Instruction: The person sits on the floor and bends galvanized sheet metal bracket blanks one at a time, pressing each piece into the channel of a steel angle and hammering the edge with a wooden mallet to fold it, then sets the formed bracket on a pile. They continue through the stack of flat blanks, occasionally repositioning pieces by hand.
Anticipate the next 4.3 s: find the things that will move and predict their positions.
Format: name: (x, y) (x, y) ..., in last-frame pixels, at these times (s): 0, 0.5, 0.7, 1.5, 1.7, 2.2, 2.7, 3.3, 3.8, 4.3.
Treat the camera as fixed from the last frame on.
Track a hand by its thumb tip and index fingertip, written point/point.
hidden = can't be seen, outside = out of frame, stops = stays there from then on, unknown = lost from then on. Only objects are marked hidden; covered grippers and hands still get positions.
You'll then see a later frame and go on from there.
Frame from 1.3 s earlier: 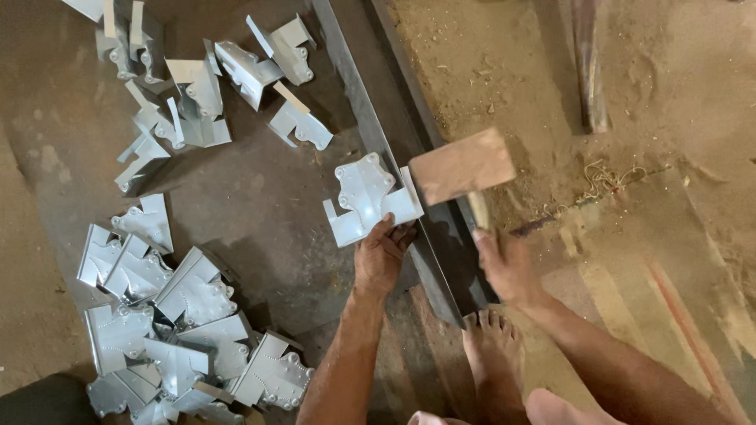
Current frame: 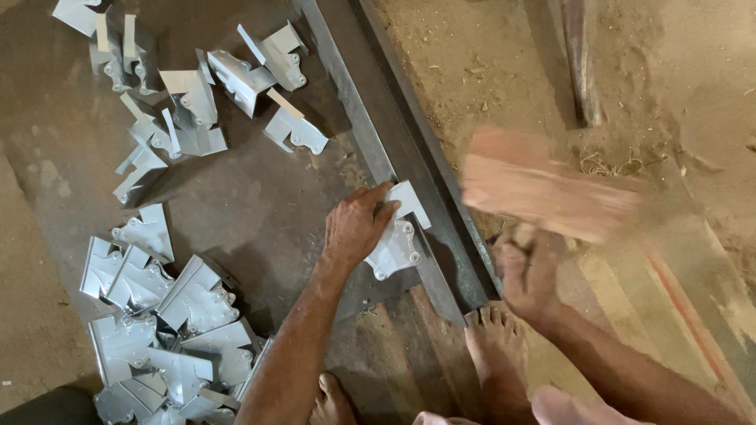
wooden mallet: (543, 192) (475, 175) (554, 161) (528, 175) stops
galvanized sheet metal bracket: (396, 235) (393, 240) (392, 241) (415, 228) (415, 228) (423, 229) (423, 217) (201, 121) stops
galvanized sheet metal bracket: (138, 281) (138, 281) (138, 281) (138, 281) (138, 281) (138, 281) (138, 281) (134, 283) (131, 284) (383, 202)
left hand: (393, 207)/(387, 187) (396, 205)/(389, 188) (394, 209)/(385, 192) (411, 252)/(404, 239) (408, 242)/(378, 214) (436, 235)/(395, 191) (426, 228)/(384, 186) (158, 232)/(118, 205) (138, 265)/(111, 234) (349, 235)/(345, 220)
right hand: (508, 242)/(504, 237) (500, 228)/(491, 248) (507, 221)/(489, 255) (410, 201)/(415, 168) (404, 204)/(411, 171) (420, 196)/(415, 178) (422, 181)/(416, 165) (432, 247)/(436, 217) (435, 250)/(441, 221) (466, 193)/(465, 175)

